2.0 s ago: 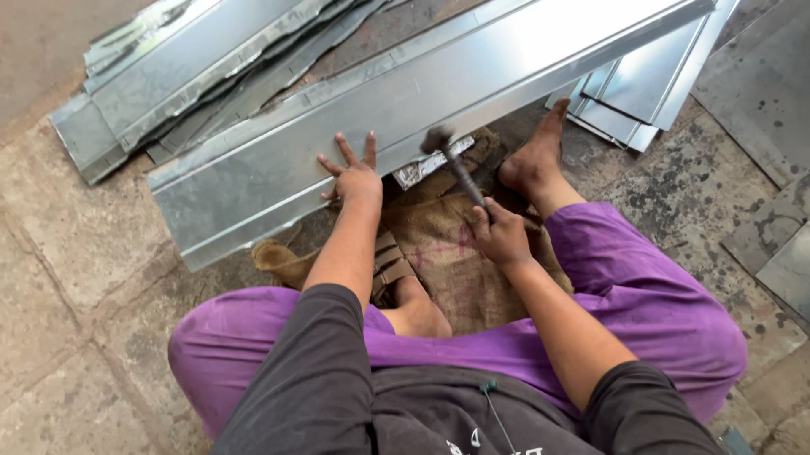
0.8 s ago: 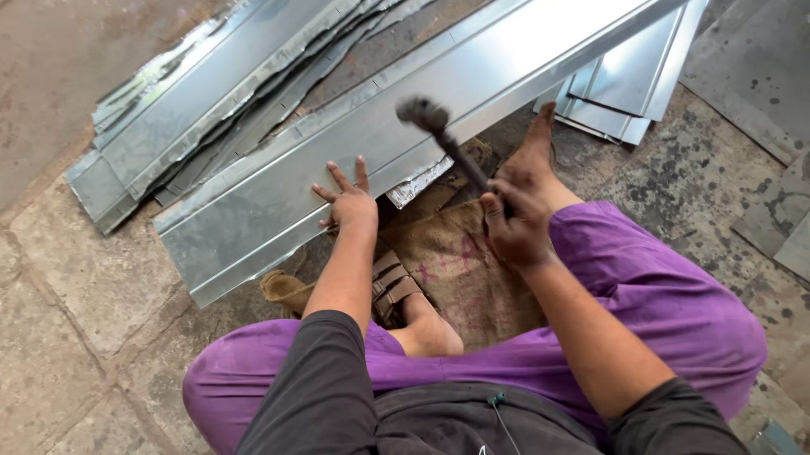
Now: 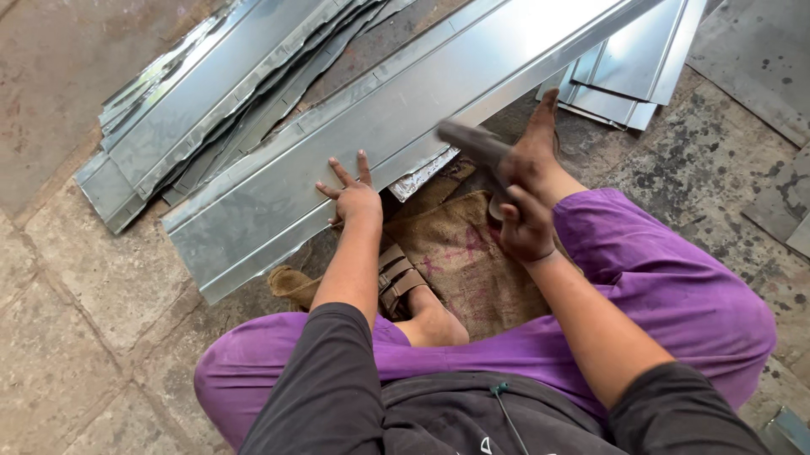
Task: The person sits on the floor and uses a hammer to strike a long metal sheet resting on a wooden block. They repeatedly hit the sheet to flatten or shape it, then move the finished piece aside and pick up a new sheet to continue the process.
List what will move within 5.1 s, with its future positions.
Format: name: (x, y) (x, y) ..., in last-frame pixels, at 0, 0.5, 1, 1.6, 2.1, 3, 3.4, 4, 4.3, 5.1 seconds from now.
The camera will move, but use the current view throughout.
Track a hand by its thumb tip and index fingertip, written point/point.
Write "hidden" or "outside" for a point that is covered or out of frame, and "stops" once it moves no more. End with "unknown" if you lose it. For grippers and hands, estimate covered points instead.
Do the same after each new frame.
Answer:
long galvanized metal sheet: (411, 104) (408, 100) (374, 130) (359, 149) (353, 147) (338, 142) (332, 147) (325, 133) (331, 138) (343, 128)
ball-peen hammer: (491, 171) (462, 168) (439, 178) (534, 124) (543, 117) (518, 126) (519, 124) (733, 109) (715, 169) (462, 153)
left hand: (361, 202)/(356, 150) (356, 205)/(351, 150) (308, 229)/(306, 185) (324, 247)/(300, 200) (395, 197)/(386, 195) (341, 191)/(345, 192) (344, 187)/(349, 190) (344, 175)/(352, 187) stops
right hand: (497, 194)/(499, 183) (486, 195)/(487, 195) (469, 202)/(477, 203) (546, 157)/(551, 162) (552, 152)/(557, 159) (529, 161)/(541, 165) (524, 159)/(535, 163) (655, 121)/(640, 118) (520, 171)/(528, 158) (482, 199)/(485, 189)

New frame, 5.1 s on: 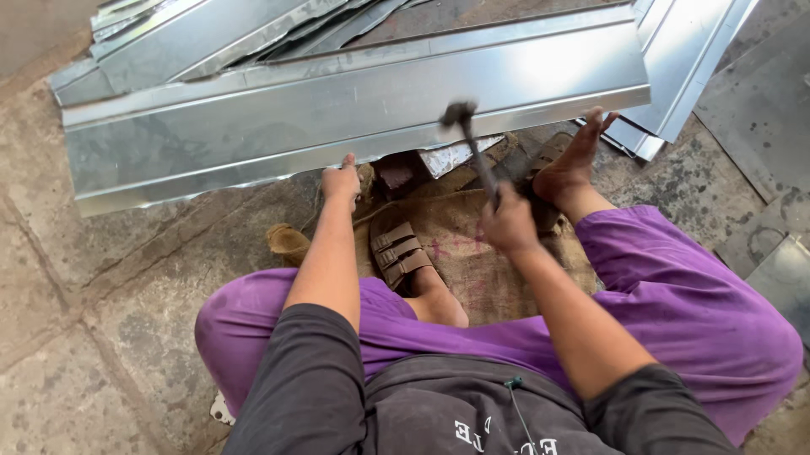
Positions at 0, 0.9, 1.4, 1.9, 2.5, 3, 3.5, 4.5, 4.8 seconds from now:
long galvanized metal sheet: (357, 104) (353, 102) (354, 101) (358, 104) (362, 104) (366, 104) (366, 98) (366, 113) (377, 113)
ball-peen hammer: (476, 152) (710, 136) (625, 82) (534, 95) (547, 111) (508, 150) (468, 162) (462, 250) (462, 250)
right hand: (485, 199)/(489, 190) (621, 184)/(586, 159) (569, 157)/(554, 159) (536, 160)/(533, 148) (539, 174)/(533, 180) (509, 188)/(509, 193) (485, 193)/(490, 199) (560, 159)/(561, 154) (548, 163)/(570, 133)

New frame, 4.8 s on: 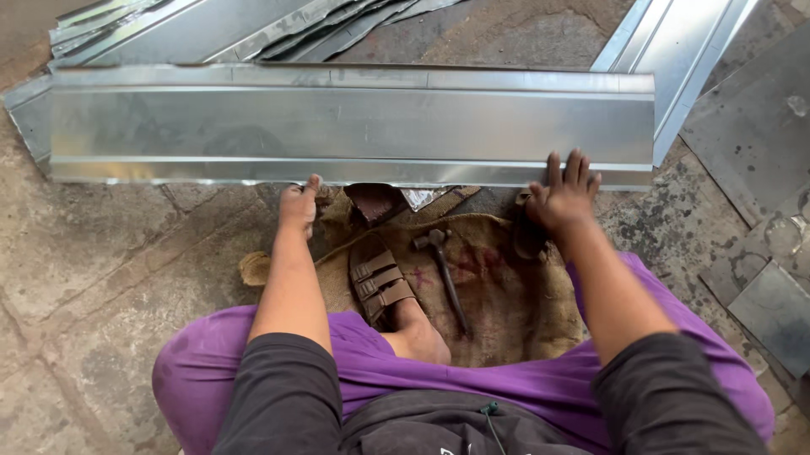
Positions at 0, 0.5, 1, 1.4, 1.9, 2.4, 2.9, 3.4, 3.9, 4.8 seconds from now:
long galvanized metal sheet: (354, 126) (343, 93) (371, 92) (412, 88) (449, 91) (459, 91) (461, 106) (470, 119) (461, 116) (467, 125)
ball-peen hammer: (444, 272) (444, 272) (444, 272) (444, 272) hidden hidden hidden hidden (533, 254) (627, 145)
left hand: (317, 168)/(318, 181) (295, 123)/(295, 146) (295, 105)/(289, 119) (302, 88)/(300, 97) (382, 243)/(376, 251) (345, 220)/(342, 228) (369, 224)/(365, 242) (387, 229)/(386, 242) (399, 235)/(399, 245) (413, 241)/(414, 254)
right hand: (531, 182)/(554, 150) (518, 217)/(522, 184) (520, 234)/(506, 211) (451, 253)/(465, 219) (382, 237)/(410, 207) (432, 184)/(419, 180) (447, 288)/(448, 288) (429, 282)/(425, 275) (544, 286)/(556, 285) (572, 212)/(560, 204)

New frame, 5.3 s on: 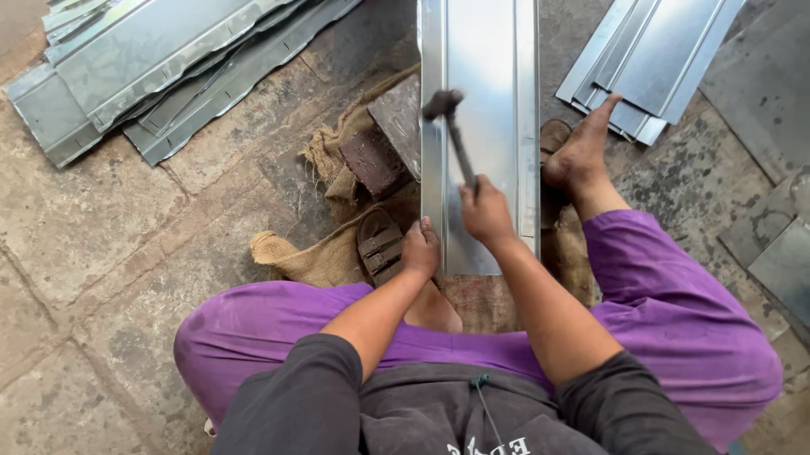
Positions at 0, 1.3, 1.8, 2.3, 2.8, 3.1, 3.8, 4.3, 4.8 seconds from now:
long galvanized metal sheet: (481, 86) (481, 81) (485, 84) (479, 74) (490, 80) (486, 76) (490, 70) (493, 69) (492, 63)
ball-peen hammer: (457, 142) (453, 128) (480, 151) (576, 169) (710, 186) (466, 140) (505, 118) (522, 104) (466, 134)
right hand: (462, 180)/(466, 182) (465, 170)/(469, 179) (476, 185)/(477, 183) (589, 176)/(576, 169) (602, 197)/(589, 176) (484, 189)/(483, 194) (500, 173)/(502, 172) (506, 151)/(508, 156) (484, 172)/(495, 174)

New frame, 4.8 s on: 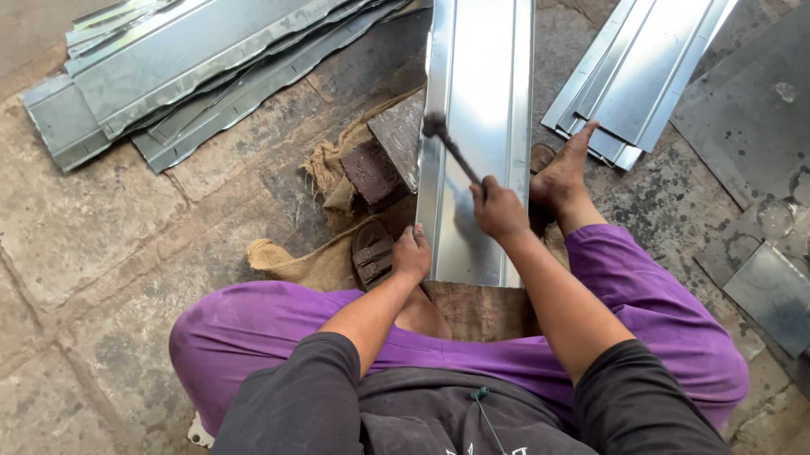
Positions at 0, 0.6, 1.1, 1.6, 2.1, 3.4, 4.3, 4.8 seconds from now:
long galvanized metal sheet: (478, 91) (484, 87) (481, 95) (480, 93) (471, 95) (473, 98) (499, 96) (492, 99)
ball-peen hammer: (456, 152) (461, 159) (565, 185) (557, 149) (538, 118) (541, 164) (566, 158) (567, 150)
left hand: (419, 224)/(419, 230) (418, 219)/(416, 224) (419, 220)/(419, 229) (412, 180)/(379, 172) (424, 166)/(374, 150) (424, 160)/(377, 132) (423, 139)/(409, 107) (463, 222)/(471, 174)
right hand: (472, 187)/(482, 190) (478, 195)/(489, 201) (533, 216)/(538, 222) (520, 189)/(527, 180) (506, 173)/(515, 169) (508, 191)/(515, 202) (538, 181)/(540, 195) (540, 176)/(541, 188)

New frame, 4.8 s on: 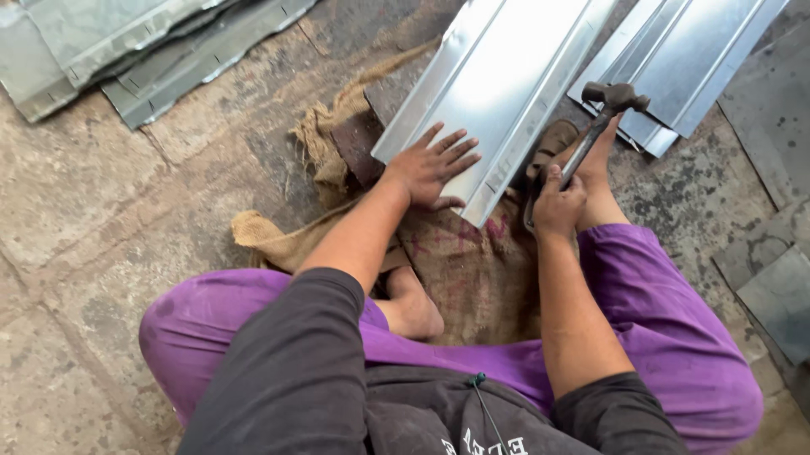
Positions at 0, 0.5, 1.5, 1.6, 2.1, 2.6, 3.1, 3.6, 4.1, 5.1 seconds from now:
long galvanized metal sheet: (513, 63) (526, 53) (532, 36) (533, 37) (531, 36) (532, 31) (550, 25) (543, 37) (552, 39) (546, 32)
ball-peen hammer: (591, 133) (605, 215) (664, 150) (643, 204) (645, 181) (584, 152) (447, 137) (437, 135) (429, 137) (456, 101)
left hand: (463, 207)/(478, 152) (461, 212)/(475, 154) (464, 192)/(478, 154) (463, 189)/(481, 150) (459, 191)/(482, 149) (460, 186)/(484, 146) (461, 194)/(481, 158) (467, 191)/(488, 158) stops
right hand: (556, 161)/(554, 173) (525, 166)/(531, 151) (549, 174)/(547, 161) (493, 167)/(499, 160) (490, 156)/(494, 133) (502, 163)/(504, 157) (471, 164)/(481, 155) (473, 168)/(483, 161) (472, 160)/(478, 150) (482, 159)/(495, 155)

